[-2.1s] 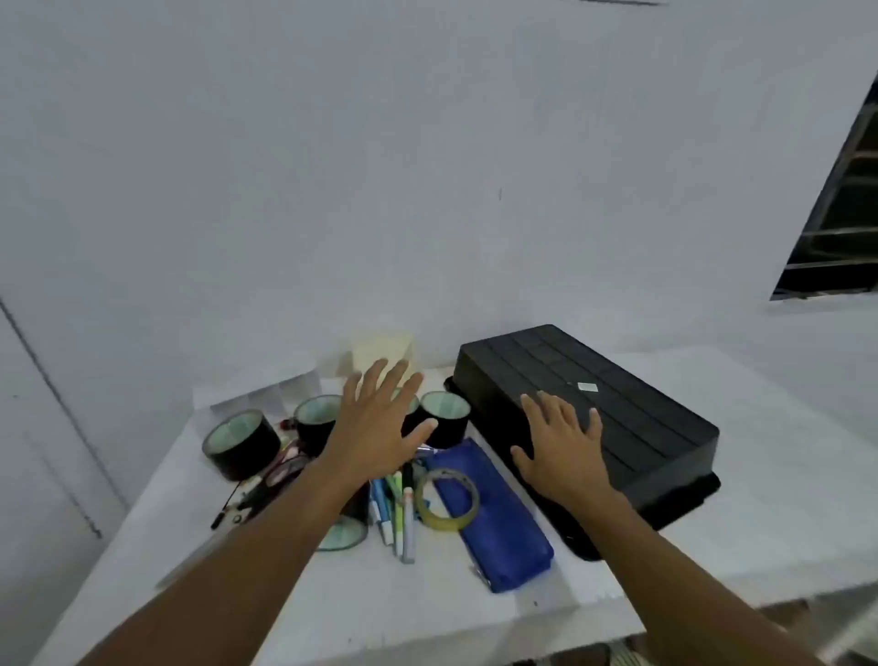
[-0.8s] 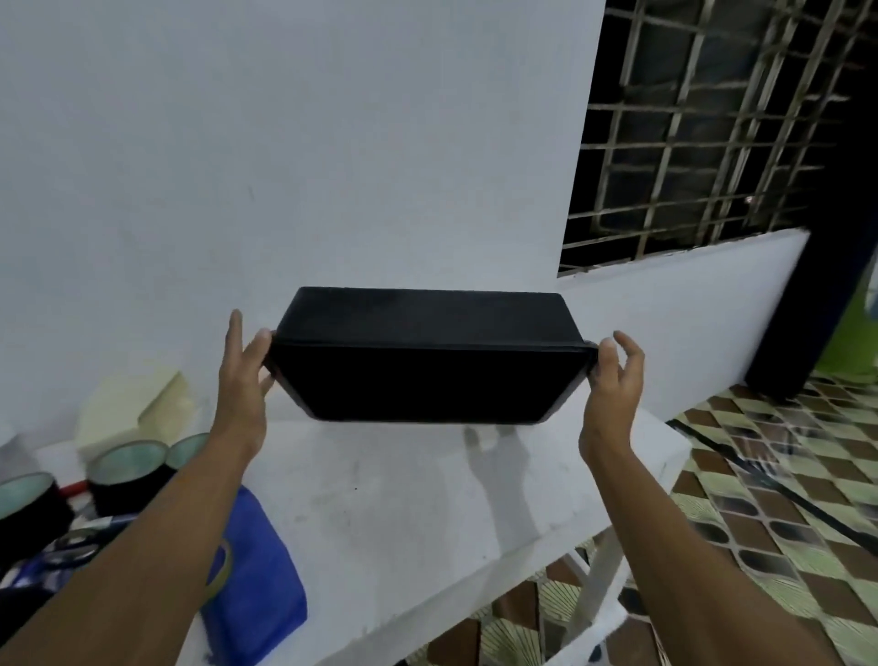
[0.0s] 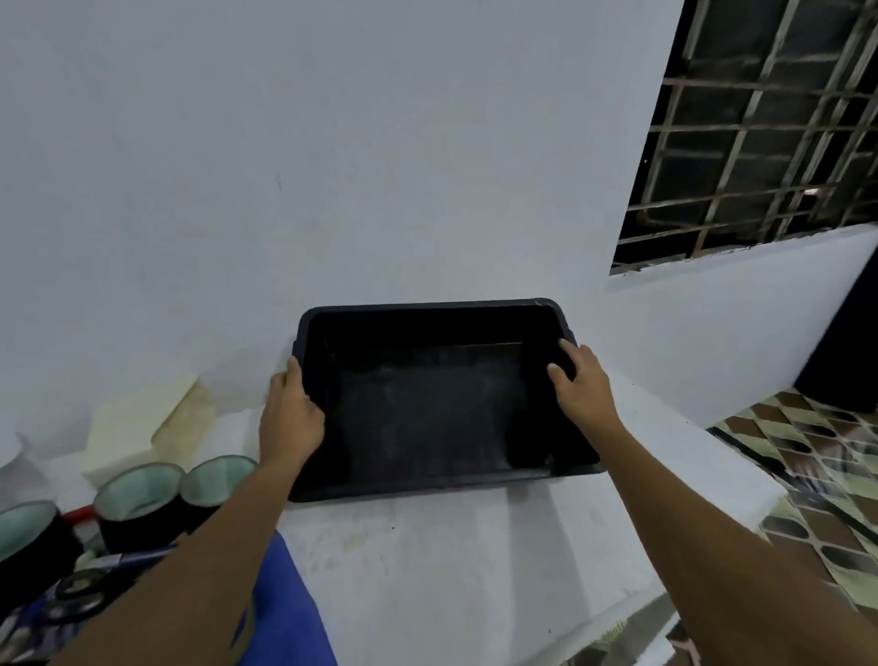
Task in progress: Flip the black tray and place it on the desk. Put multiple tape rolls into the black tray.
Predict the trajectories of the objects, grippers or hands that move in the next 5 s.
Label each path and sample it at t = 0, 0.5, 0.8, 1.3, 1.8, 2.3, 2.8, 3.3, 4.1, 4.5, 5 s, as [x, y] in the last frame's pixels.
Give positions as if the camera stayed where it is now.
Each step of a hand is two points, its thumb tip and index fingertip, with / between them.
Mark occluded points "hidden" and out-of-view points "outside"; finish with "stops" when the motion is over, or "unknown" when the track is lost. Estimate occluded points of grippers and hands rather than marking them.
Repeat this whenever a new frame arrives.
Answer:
black plastic tray: [439, 398] [430, 410] [398, 394] [386, 392] stops
black tape roll: [219, 490] [219, 490] [219, 490] [219, 490] [212, 502] [194, 490] [275, 373] [363, 411] [332, 430] stops
black tape roll: [141, 505] [141, 505] [141, 505] [141, 505] [135, 512] [109, 505] [155, 388] [287, 420] [274, 450] [263, 450] [263, 450]
left hand: [304, 402]/[290, 356] [370, 419]/[366, 419] [345, 449]/[352, 441] [288, 450]/[298, 427] [114, 534]/[127, 503] [85, 495]/[93, 491] [131, 398]/[137, 386] [272, 430]/[278, 422] [248, 444]/[258, 432] [94, 488]/[92, 467] outside
right hand: [551, 366]/[559, 343] [470, 442]/[460, 440] [438, 425]/[429, 421] [417, 422]/[408, 408] [232, 508]/[223, 476] [166, 464]/[173, 483] [269, 363]/[285, 376] [355, 436]/[360, 414] [320, 436]/[334, 407] [237, 438]/[239, 416] [4, 579]/outside

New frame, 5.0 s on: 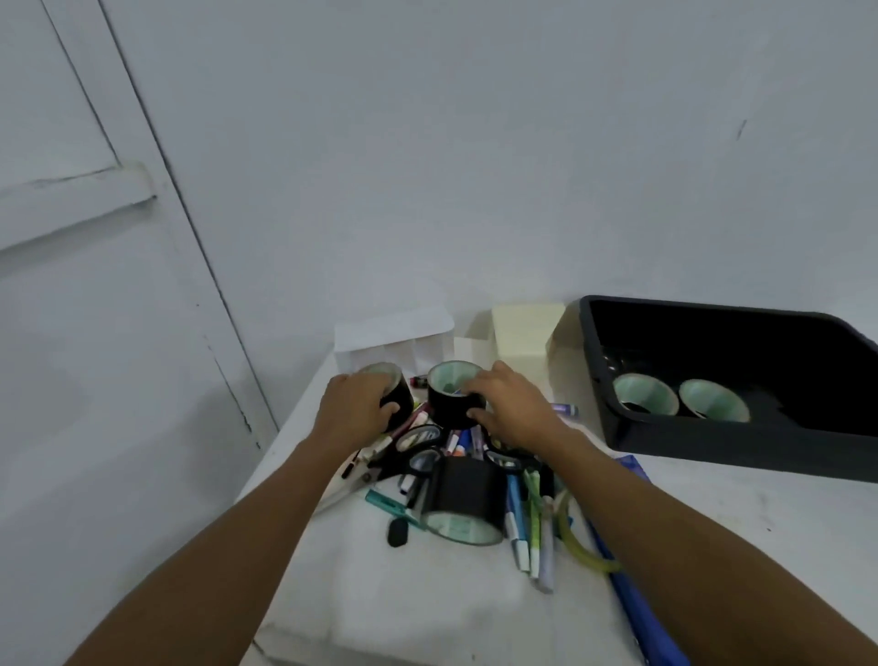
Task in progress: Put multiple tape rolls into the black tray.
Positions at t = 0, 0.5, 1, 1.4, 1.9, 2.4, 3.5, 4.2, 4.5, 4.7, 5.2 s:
black tape roll: [456, 393] [598, 312] [690, 348] [669, 351] [677, 348] stops
black tape roll: [386, 394] [495, 315] [641, 323] [628, 339] stops
black tape roll: [465, 500] [465, 500] [465, 500] [465, 500] [465, 500] [465, 500] [548, 384] [737, 333] [774, 350] [765, 367] [744, 362]
yellowish clear tape roll: [587, 533] [587, 533] [587, 533] [587, 533] [587, 533] [587, 533] [636, 427] [802, 377] [800, 386] [804, 379] [800, 372]
left hand: [395, 398]/[383, 398] [493, 341]/[496, 330] [640, 338]/[646, 333] [616, 343]/[625, 351] [617, 346]/[615, 335] [533, 429]/[526, 425] [561, 400]/[549, 396] [752, 359]/[751, 342] [782, 374]/[778, 360] [773, 382]/[772, 365] [735, 370]/[739, 365]
right hand: [470, 409]/[462, 387] [612, 342]/[616, 321] [710, 362]/[708, 349] [690, 367]/[682, 346] [673, 352]/[666, 328] [609, 452]/[606, 446] [625, 465]/[627, 411] [835, 389]/[826, 389] [830, 409]/[829, 397] [816, 415]/[814, 398] [797, 410]/[797, 389]

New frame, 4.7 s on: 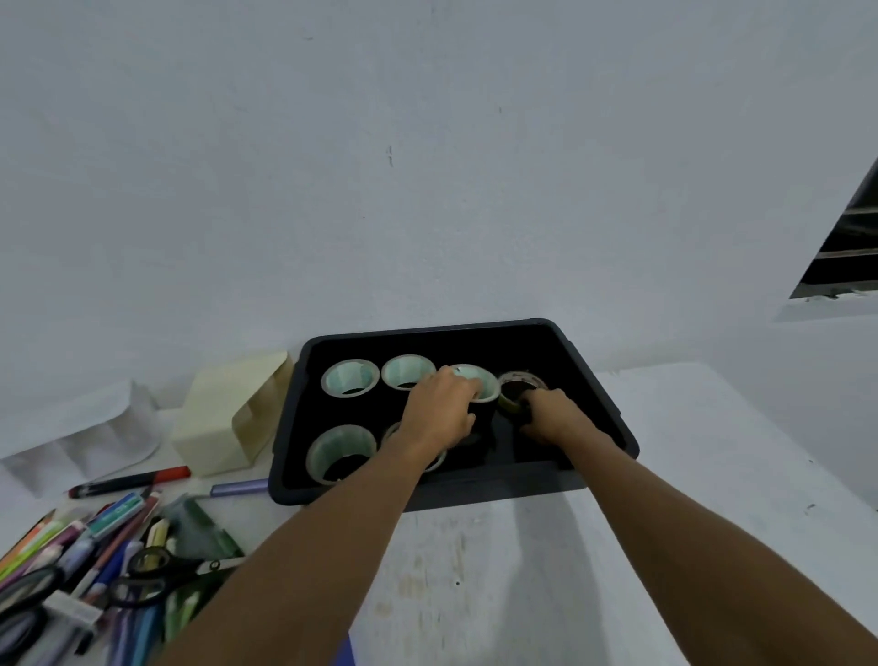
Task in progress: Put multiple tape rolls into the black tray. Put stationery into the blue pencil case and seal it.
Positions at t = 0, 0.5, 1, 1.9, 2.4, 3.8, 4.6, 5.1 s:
blue mesh pencil case: [344, 652] [344, 652] [344, 652] [344, 652] [344, 652] [344, 652] outside [189, 575]
left hand: [471, 409]/[472, 391] [453, 398]/[458, 391] [457, 395]/[465, 376] [368, 401]/[375, 373] [388, 402]/[379, 394] [340, 430]/[343, 442] [202, 581]/[201, 587] [114, 544]/[130, 542]
right hand: [524, 430]/[528, 410] [511, 427]/[518, 402] [507, 435]/[512, 401] [497, 435]/[512, 403] [498, 435]/[510, 405] [428, 437]/[434, 433] [311, 597]/[316, 556] [204, 514]/[206, 508]

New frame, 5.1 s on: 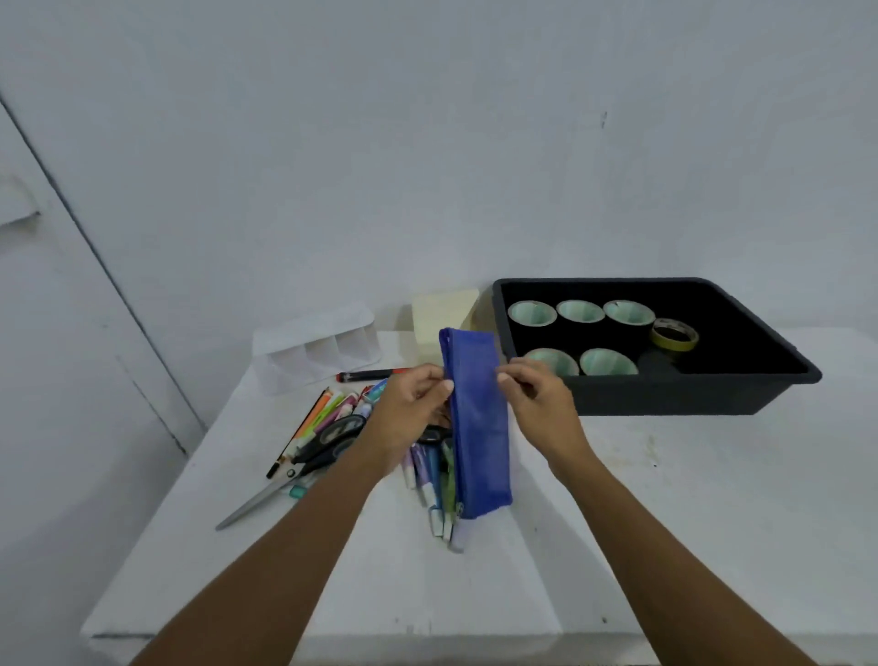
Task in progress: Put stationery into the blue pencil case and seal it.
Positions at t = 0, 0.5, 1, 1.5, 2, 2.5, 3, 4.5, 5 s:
blue mesh pencil case: [476, 420] [438, 412] [410, 419] [425, 420] [389, 402] [392, 395] [396, 391] [410, 387] [407, 384]
small blue sharpener: [479, 489] [479, 489] [477, 488] [457, 367] hidden hidden hidden hidden hidden
small black scissors: [434, 434] [434, 434] [434, 434] [434, 434] [431, 434] [459, 407] hidden [455, 413] [455, 413]
clear ruler: [441, 410] [441, 410] [441, 410] [441, 410] [441, 410] [441, 410] [451, 392] [398, 382] [396, 379]
left hand: [450, 383]/[460, 383] [383, 355]/[392, 352] [395, 365]/[400, 359] [405, 370]/[408, 363] [361, 356]/[367, 352] [366, 349]/[368, 344] [369, 345]/[372, 339] [381, 342]/[385, 337] [378, 340]/[380, 334]
right hand: [501, 374]/[495, 373] [489, 381]/[488, 388] [475, 490]/[478, 470] [454, 380]/[460, 366] [431, 446]/[433, 423] [466, 413]/[465, 414] [454, 386]/[456, 384] [479, 431]/[476, 416] [461, 426]/[476, 424]

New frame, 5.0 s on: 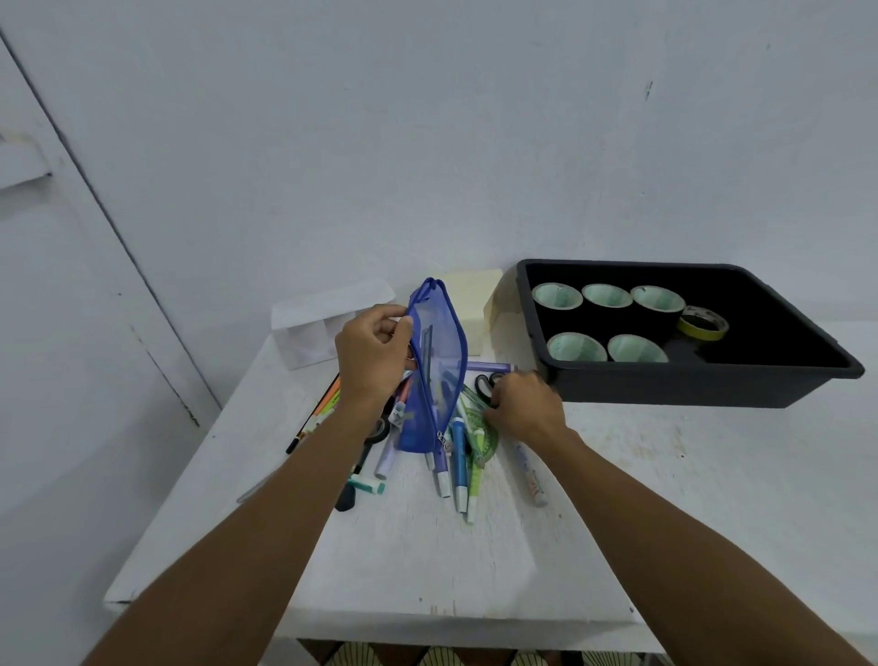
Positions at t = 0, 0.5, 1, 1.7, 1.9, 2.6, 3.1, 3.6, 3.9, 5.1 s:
blue mesh pencil case: [434, 365] [427, 364] [418, 367] stops
clear ruler: [427, 360] [421, 357] [414, 360] stops
green pen: [483, 409] [490, 269] [429, 426] [438, 419] [440, 420] [437, 404] [430, 356] [405, 363] [399, 364] hidden
pale green pen: [469, 423] [469, 423] [464, 420] [479, 296] [421, 351] hidden hidden hidden hidden hidden
left hand: [405, 318]/[407, 312] [401, 318]/[403, 313] [385, 323]/[391, 318] [384, 320]/[388, 314] [390, 318]/[394, 314] [386, 319]/[391, 313] [377, 318]/[384, 314] [379, 322]/[384, 318] [374, 322]/[380, 316] [383, 322]/[391, 314]
right hand: [484, 409]/[499, 408] [503, 239]/[526, 223] [458, 393]/[465, 391] [487, 273]/[498, 259] [434, 302]/[441, 291] [430, 401]/[421, 383] [440, 307]/[438, 310] [472, 330]/[464, 328] [473, 418]/[473, 400] [459, 423]/[477, 397]

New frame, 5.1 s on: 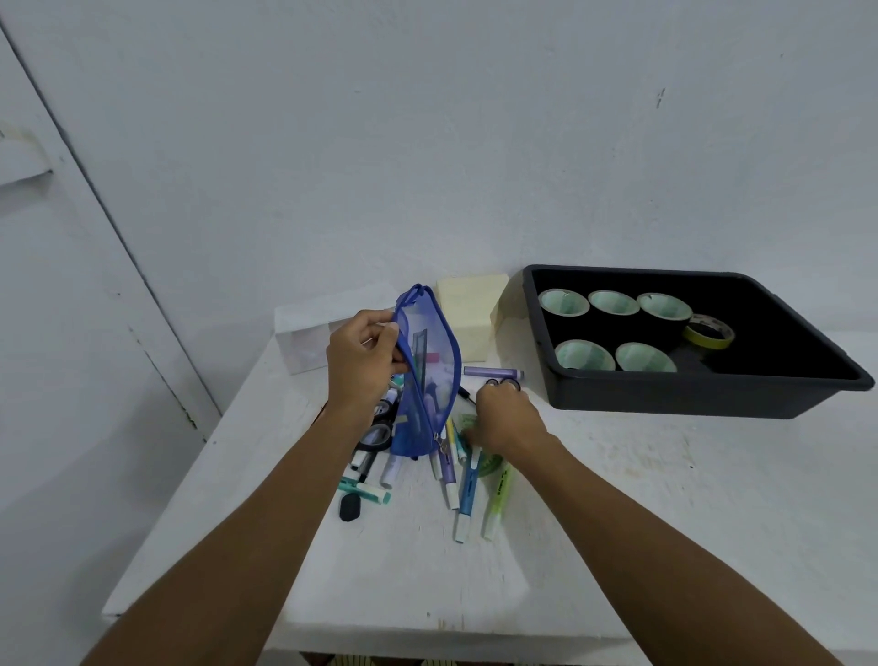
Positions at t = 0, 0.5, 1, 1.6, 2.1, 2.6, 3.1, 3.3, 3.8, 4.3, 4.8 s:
blue mesh pencil case: [425, 369] [426, 370] [428, 372] [432, 366] [425, 365] [416, 364] [421, 369] [424, 370] [360, 350] [316, 355] [293, 361]
green transparent protractor: [480, 448] [481, 444] [478, 439] [485, 315] [433, 383] [424, 384] [427, 390] [408, 387] [358, 377] [285, 378] [256, 382]
teal pen: [460, 444] [460, 444] [460, 444] [460, 444] [460, 444] [460, 423] [496, 328] [449, 332] [347, 347] [283, 348] [258, 351]
white eraser: hidden hidden hidden hidden hidden hidden hidden hidden [412, 429] [433, 438] hidden
large black-handled scissors: [372, 435] [372, 435] [372, 435] [372, 435] [372, 435] [372, 435] [372, 435] [372, 435] [372, 435] [372, 435] [305, 442]
left hand: [391, 328]/[399, 320] [394, 329]/[400, 321] [396, 328]/[401, 322] [401, 322]/[404, 316] [391, 321]/[395, 317] [376, 323]/[383, 317] [384, 328]/[392, 321] [391, 324]/[396, 320] [319, 305]/[325, 299] [276, 307]/[283, 300] [254, 315]/[263, 308]
right hand: [465, 430]/[483, 404] [473, 428]/[482, 407] [468, 444]/[482, 412] [493, 292]/[498, 279] [457, 337]/[450, 336] [464, 434]/[461, 405] [491, 334]/[491, 342] [440, 336]/[448, 325] [438, 388]/[427, 390] [414, 417]/[419, 402] [354, 428]/[371, 390]

